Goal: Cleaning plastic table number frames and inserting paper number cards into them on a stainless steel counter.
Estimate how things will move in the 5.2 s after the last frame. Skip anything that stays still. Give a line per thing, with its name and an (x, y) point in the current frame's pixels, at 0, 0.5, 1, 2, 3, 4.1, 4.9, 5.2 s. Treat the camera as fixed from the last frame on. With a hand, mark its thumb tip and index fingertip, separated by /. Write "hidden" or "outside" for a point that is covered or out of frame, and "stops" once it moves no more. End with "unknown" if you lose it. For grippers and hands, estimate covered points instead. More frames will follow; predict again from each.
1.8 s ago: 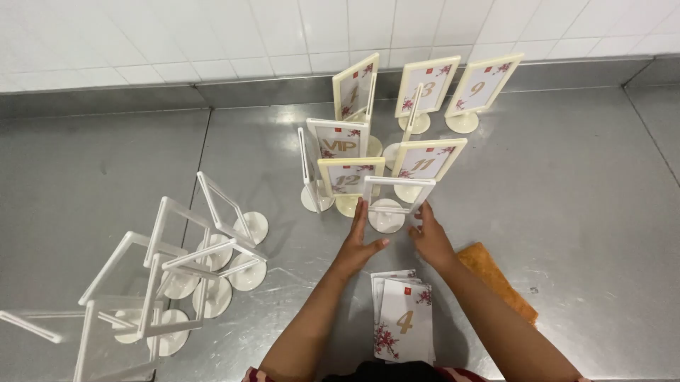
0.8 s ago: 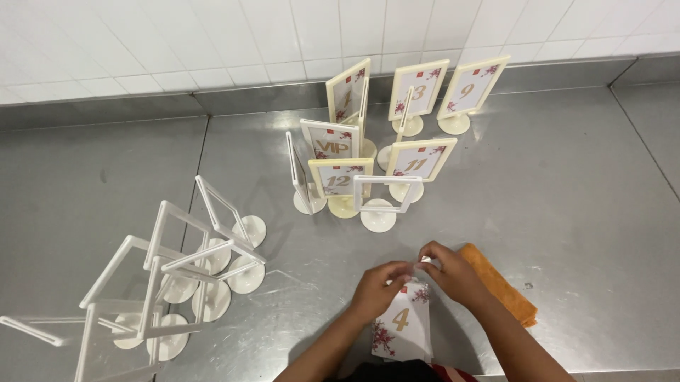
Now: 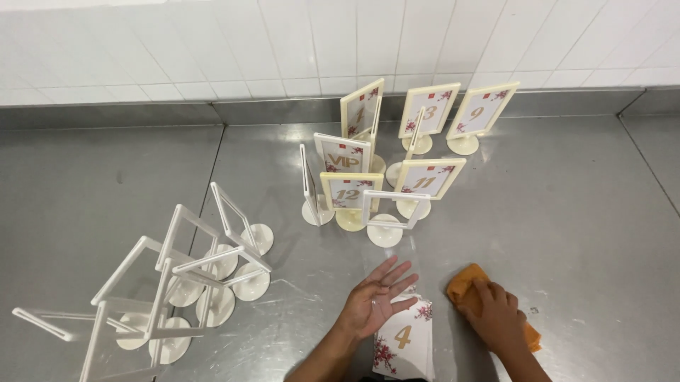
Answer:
orange cloth: (478, 297) (440, 290) (393, 286) (382, 315) (392, 333) (415, 266) (392, 293) (413, 280)
clear plastic sheet: (388, 289) (402, 302) (397, 304) (385, 297) (386, 302) (402, 298) (400, 289) (397, 297)
left hand: (389, 289)/(397, 258) (409, 290)/(413, 258) (373, 271)/(408, 257) (352, 267)/(390, 254) (352, 264)/(388, 249) (374, 270)/(417, 267) (361, 265)/(410, 262) (375, 269)/(417, 267)
right hand: (461, 306)/(476, 281) (445, 297)/(444, 267) (402, 305)/(386, 285) (396, 335)/(376, 317) (400, 351)/(385, 333) (424, 290)/(412, 262) (401, 311)/(386, 288) (422, 298)/(413, 272)

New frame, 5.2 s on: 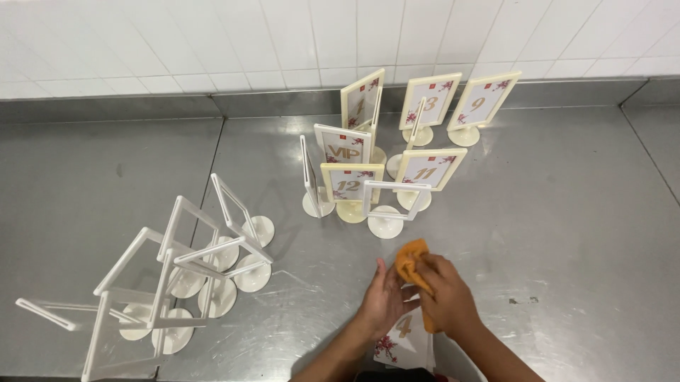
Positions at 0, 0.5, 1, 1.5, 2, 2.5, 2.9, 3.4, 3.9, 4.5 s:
orange cloth: (415, 270) (410, 271) (393, 290) (394, 285) (397, 291) (395, 297) (409, 274) (420, 267) (416, 267) (392, 307)
clear plastic sheet: (399, 284) (392, 287) (388, 284) (382, 279) (375, 275) (377, 278) (392, 289) (407, 289) (405, 289) (392, 289)
left hand: (378, 258)/(419, 257) (367, 254)/(402, 245) (365, 252)/(397, 242) (356, 247)/(389, 237) (343, 243)/(378, 228) (347, 245)/(382, 229) (369, 256)/(407, 246) (380, 266)/(423, 261) (377, 266)/(422, 265) (365, 253)/(397, 240)
right hand: (424, 287)/(415, 262) (420, 292)/(409, 266) (406, 312)/(390, 290) (411, 308)/(391, 283) (412, 310)/(393, 290) (412, 316)/(392, 295) (421, 296)/(406, 273) (429, 287)/(416, 259) (422, 287)/(413, 261) (403, 326)/(387, 305)

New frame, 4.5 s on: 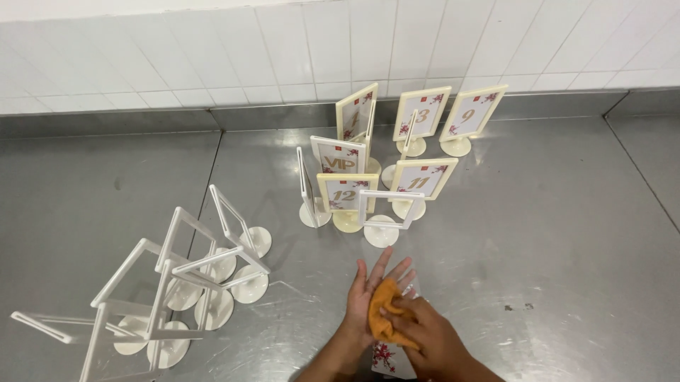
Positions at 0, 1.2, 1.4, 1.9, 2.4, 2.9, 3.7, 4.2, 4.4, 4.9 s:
orange cloth: (387, 313) (469, 285) (467, 287) (467, 287) (456, 274) (400, 280) (396, 286) (400, 273) (393, 276) (399, 270)
clear plastic sheet: (387, 296) (391, 295) (399, 291) (387, 294) (373, 287) (384, 296) (379, 297) (384, 296) (386, 285) (394, 292)
left hand: (359, 260)/(391, 247) (377, 273)/(387, 259) (385, 274)/(389, 261) (366, 266)/(387, 256) (340, 258)/(379, 249) (369, 265)/(395, 250) (354, 262)/(386, 249) (359, 265)/(398, 255) (357, 266)/(403, 266) (365, 272)/(408, 270)
right hand: (399, 332)/(383, 312) (435, 292)/(432, 269) (418, 299)/(427, 264) (393, 316)/(381, 295) (447, 300)/(466, 268) (421, 308)/(403, 275) (416, 311)/(394, 292) (417, 293)/(401, 281) (408, 301)/(389, 279) (414, 293)/(396, 269)

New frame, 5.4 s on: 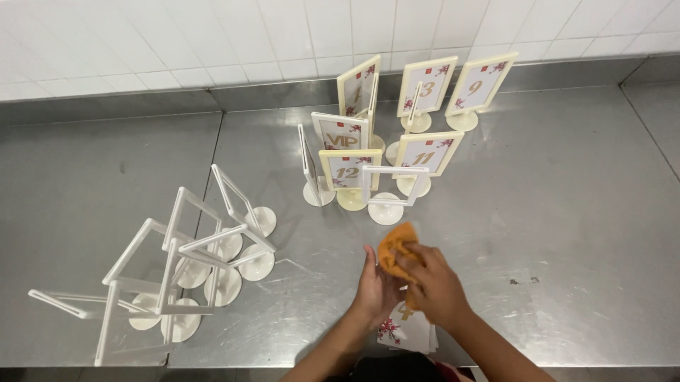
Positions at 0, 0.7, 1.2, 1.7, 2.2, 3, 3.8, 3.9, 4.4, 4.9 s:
white plastic sign stand: (390, 191) (390, 191) (390, 191) (390, 191) (390, 191) (390, 191) (377, 215) (375, 217) (385, 230) (389, 231)
orange cloth: (398, 254) (387, 283) (386, 283) (382, 277) (452, 238) (460, 254) stops
clear plastic sheet: (393, 273) (387, 272) (383, 270) (385, 269) (387, 274) (456, 266) (480, 243) (483, 234) (477, 221) (477, 224)
left hand: (364, 247)/(410, 244) (360, 238)/(396, 227) (356, 237)/(390, 224) (358, 238)/(391, 227) (381, 249)/(398, 235) (377, 228)/(375, 223) (353, 219)/(360, 208) (350, 223)/(359, 212) (358, 231)/(367, 224) (362, 232)/(370, 224)
right hand: (416, 279)/(394, 252) (404, 300)/(381, 288) (410, 303)/(386, 293) (409, 297)/(384, 288) (452, 264)/(453, 238) (452, 261)/(450, 256) (473, 247)/(473, 247) (478, 246)/(477, 243) (481, 221)/(487, 217) (479, 224)/(483, 221)

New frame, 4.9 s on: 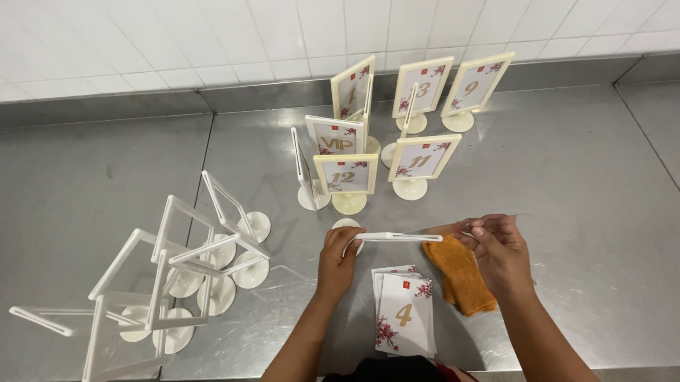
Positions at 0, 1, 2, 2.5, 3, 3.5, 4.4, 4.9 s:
white plastic sign stand: (385, 237) (391, 237) (388, 236) (393, 226) (397, 195) stops
orange cloth: (460, 273) (460, 273) (460, 273) (460, 273) (460, 273) (460, 273) (448, 248) (390, 269)
clear plastic sheet: (474, 227) (396, 233) (390, 233) (394, 223) (400, 191) stops
floral number 4 card: (404, 314) (404, 314) (404, 314) (404, 314) (404, 314) (405, 307) (386, 275) (397, 255)
left hand: (357, 238)/(366, 230) (373, 239)/(371, 230) (368, 241)/(367, 239) (374, 251)/(357, 236) (383, 236)/(354, 214) (393, 283)/(392, 274) (354, 250)/(402, 249) (360, 241)/(412, 237)
right hand: (477, 228)/(480, 225) (433, 221)/(459, 185) (402, 244)/(401, 239) (417, 253)/(422, 228) (412, 245)/(424, 211) (412, 288)/(415, 276) (451, 276)/(444, 251) (412, 294)/(387, 272)

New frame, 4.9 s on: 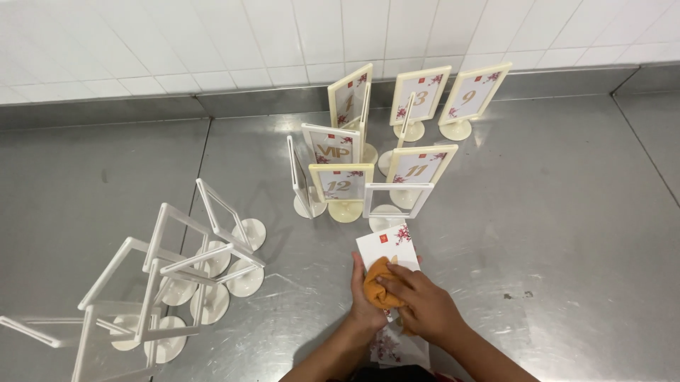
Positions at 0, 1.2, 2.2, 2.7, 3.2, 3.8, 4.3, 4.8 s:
orange cloth: (382, 284) (405, 252) (390, 273) (393, 284) (396, 283) (388, 290) (379, 280) (375, 287)
floral number 4 card: (391, 266) (397, 272) (376, 268) (375, 266) (379, 272) (394, 276) stops
left hand: (355, 250)/(406, 247) (371, 247)/(405, 246) (358, 245)/(391, 242) (351, 243)/(391, 240) (361, 247)/(393, 243) (363, 251)/(399, 247) (361, 252)/(399, 253) (359, 251)/(405, 259)
right hand: (406, 305)/(381, 282) (422, 280)/(410, 247) (407, 296)/(397, 265) (416, 305)/(398, 274) (414, 302)/(401, 269) (407, 302)/(388, 274) (399, 295)/(377, 267) (396, 299)/(375, 273)

